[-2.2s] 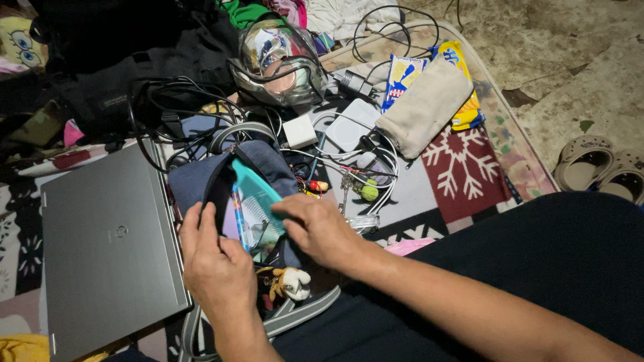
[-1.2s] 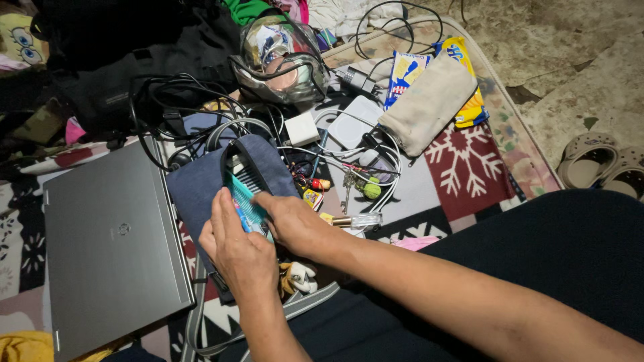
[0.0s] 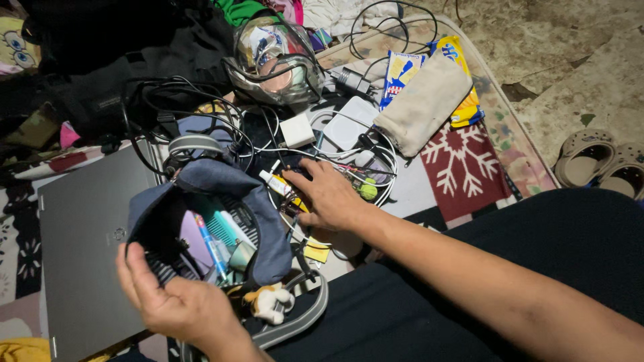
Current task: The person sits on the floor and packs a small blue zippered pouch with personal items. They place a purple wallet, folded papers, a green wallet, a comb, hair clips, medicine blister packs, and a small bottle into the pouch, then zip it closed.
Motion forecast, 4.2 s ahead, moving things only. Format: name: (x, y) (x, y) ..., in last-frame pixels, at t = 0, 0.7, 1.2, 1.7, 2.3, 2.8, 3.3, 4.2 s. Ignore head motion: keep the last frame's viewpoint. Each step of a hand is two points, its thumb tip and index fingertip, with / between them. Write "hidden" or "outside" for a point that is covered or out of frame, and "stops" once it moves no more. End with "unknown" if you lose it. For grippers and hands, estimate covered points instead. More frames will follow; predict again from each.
blue zippered pouch: (211, 229) (241, 212) (249, 211) stops
teal comb: (223, 227) (250, 213) (267, 204) stops
white and yellow ointment tube: (284, 190) (342, 147) (337, 160) (342, 175) (348, 175) (325, 184) (309, 182) (267, 179)
purple hair clip: hidden (345, 175) (342, 183) (326, 198) (323, 201) (311, 199) (300, 200) (274, 188)
red and orange charm on red string: hidden hidden hidden (380, 201) (378, 199) (379, 202) (403, 187) (399, 191)
thin black cord loop: hidden hidden hidden (341, 173) (370, 170) hidden hidden hidden
left hand: (167, 287)/(136, 242) (211, 254)/(191, 210) (341, 188)/(320, 164) (340, 183)/(342, 181) (346, 187)/(344, 180) (338, 186)/(341, 184) (318, 185)/(323, 176) (281, 198)/(262, 186)
right hand: (302, 219)/(286, 173) (352, 168)/(342, 158) (356, 184)/(343, 174) (359, 165)/(347, 185) (365, 175)/(360, 186) (360, 179)/(360, 188) (382, 139)/(387, 158) (377, 145)/(376, 160)

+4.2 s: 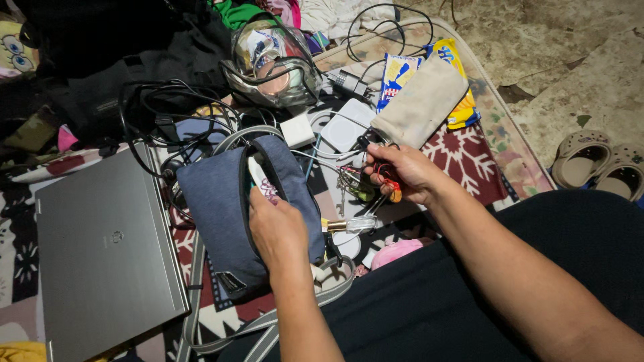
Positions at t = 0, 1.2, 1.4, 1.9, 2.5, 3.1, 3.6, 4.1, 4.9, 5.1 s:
white and yellow ointment tube: (263, 181) (333, 175) (329, 171) (326, 170) (323, 163) (329, 173) stops
purple hair clip: (269, 190) (328, 194) (324, 184) (331, 186) (345, 189) (352, 207) stops
red and orange charm on red string: (394, 191) (370, 182) (366, 180) hidden hidden (368, 179) (382, 179) (395, 187) (378, 186) (374, 185)
thin black cord loop: hidden hidden hidden hidden hidden (362, 167) (342, 131) (304, 152) (367, 174) (360, 166)
metal key bunch with pink clip: (349, 183) (369, 192) (362, 188) (362, 185) (364, 186) hidden hidden hidden hidden hidden
left hand: (276, 200)/(257, 188) (345, 189)/(333, 174) (341, 188)/(329, 174) (337, 194)/(314, 173) (355, 197)/(329, 175) (343, 166)/(350, 161) (310, 132)/(323, 127) (230, 143)/(242, 137) (373, 177)/(364, 178) (358, 177)/(360, 180)
right hand: (372, 146)/(371, 161) (384, 132)/(355, 146) (383, 132)/(357, 144) (380, 139)/(356, 139) (377, 152)/(358, 146) (396, 132)/(385, 129) (376, 157)/(367, 155) (374, 167)/(370, 166) (374, 148)/(367, 141) (381, 140)/(375, 134)

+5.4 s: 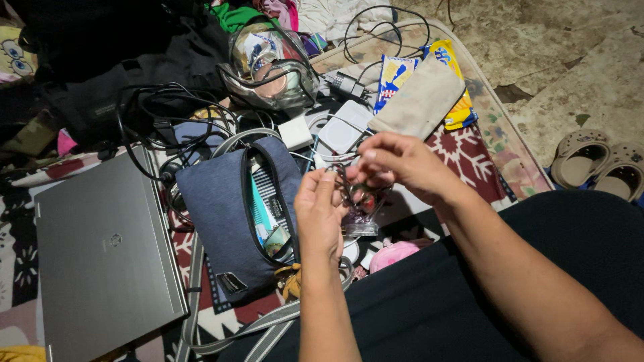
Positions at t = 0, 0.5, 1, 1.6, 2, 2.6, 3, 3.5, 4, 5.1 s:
red and orange charm on red string: (366, 200) (368, 186) (370, 167) (419, 121) (426, 142) (394, 183) (387, 187) (371, 177) (402, 193) (425, 166)
thin black cord loop: (342, 179) (320, 182) (318, 146) (260, 177) (276, 177) hidden hidden hidden hidden hidden
left hand: (329, 174)/(336, 174) (295, 173)/(300, 172) (282, 153)/(289, 150) (225, 172)/(236, 173) (264, 163)/(262, 162) (387, 183)/(374, 170) (361, 176)/(358, 180) (343, 167)/(345, 171) (325, 164)/(330, 168) (346, 168)/(340, 173)
right hand: (368, 154)/(361, 153) (367, 173)/(365, 174) (386, 138)/(385, 135) (444, 95)/(439, 98) (421, 109)/(416, 108) (381, 142)/(378, 163) (387, 146)/(381, 164) (381, 167)/(376, 157) (387, 161)/(380, 154) (396, 129)/(394, 132)

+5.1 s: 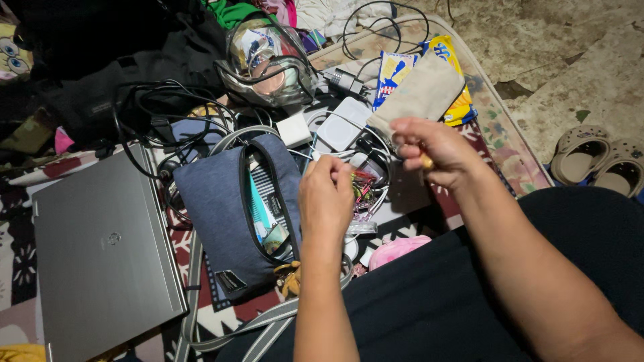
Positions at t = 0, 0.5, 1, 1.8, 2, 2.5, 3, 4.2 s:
red and orange charm on red string: (426, 161) hidden hidden hidden hidden hidden hidden (393, 147)
metal key bunch with pink clip: (363, 187) (362, 187) (359, 184) (358, 179) (351, 177) (339, 165) (318, 157) (330, 173)
left hand: (346, 164)/(340, 169) (302, 156)/(303, 157) (339, 175)/(321, 169) (352, 181)/(348, 182) (344, 174)/(339, 176) (317, 164)/(327, 166) (285, 154)/(300, 139) (307, 165)/(318, 163)
right hand: (396, 124)/(394, 127) (378, 181)/(371, 171) (374, 180)/(370, 172) (370, 176)/(376, 173) (371, 177)/(371, 172) (359, 177)/(364, 165) (370, 159)/(377, 155) (364, 156)/(364, 159)

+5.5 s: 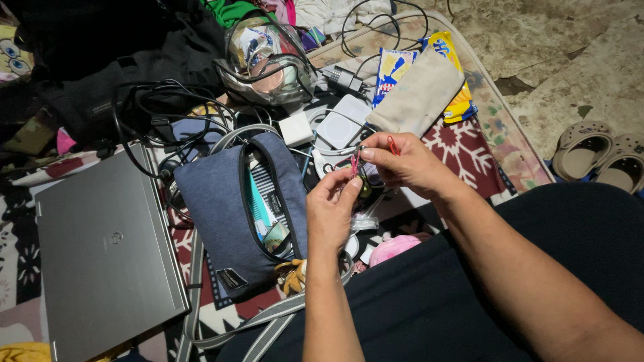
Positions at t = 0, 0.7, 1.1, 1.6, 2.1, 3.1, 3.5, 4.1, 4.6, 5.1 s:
red and orange charm on red string: (392, 146) (386, 149) (385, 158) (384, 151) (387, 156) (398, 143) (395, 144) (396, 139) (394, 145) (395, 146)
metal key bunch with pink clip: (354, 167) (361, 178) (361, 184) (361, 181) (350, 169) (351, 179) stops
left hand: (358, 181)/(357, 171) (361, 184)/(361, 181) (351, 176)/(350, 178) (357, 178)/(354, 179) (348, 174)/(344, 177) (341, 174)/(342, 154) (339, 170)/(343, 162) stops
right hand: (366, 152)/(363, 158) (365, 155)/(374, 170) (361, 166)/(375, 177) (361, 157)/(378, 172) (360, 176)/(364, 177) (371, 153)/(374, 160) (372, 153)/(377, 160) (373, 149)/(381, 156) (373, 159)/(379, 165) (369, 159)/(370, 165)

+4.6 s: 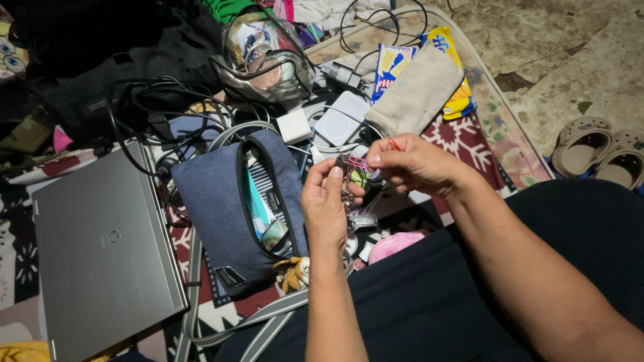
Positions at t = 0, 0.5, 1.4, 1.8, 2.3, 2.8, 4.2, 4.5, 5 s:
red and orange charm on red string: (393, 145) (395, 146) (401, 149) (397, 153) (385, 157) (399, 143) hidden (393, 151) hidden
metal key bunch with pink clip: (350, 177) (350, 175) (361, 173) (359, 176) (351, 167) (349, 164) (354, 165) (358, 168) (350, 170)
left hand: (337, 168)/(341, 163) (336, 167)/(340, 161) (348, 173)/(350, 162) (351, 175)/(350, 162) (342, 170)/(339, 160) (346, 176)/(337, 163) (351, 178)/(338, 161) (353, 181)/(345, 164) (346, 178)/(343, 167)
right hand: (372, 160)/(378, 165) (368, 159)/(370, 165) (376, 166)/(378, 172) (369, 168)/(369, 173) (360, 174)/(353, 170) (372, 156)/(373, 159) (365, 171)/(371, 185) (370, 164)/(358, 154) (365, 167)/(362, 173)

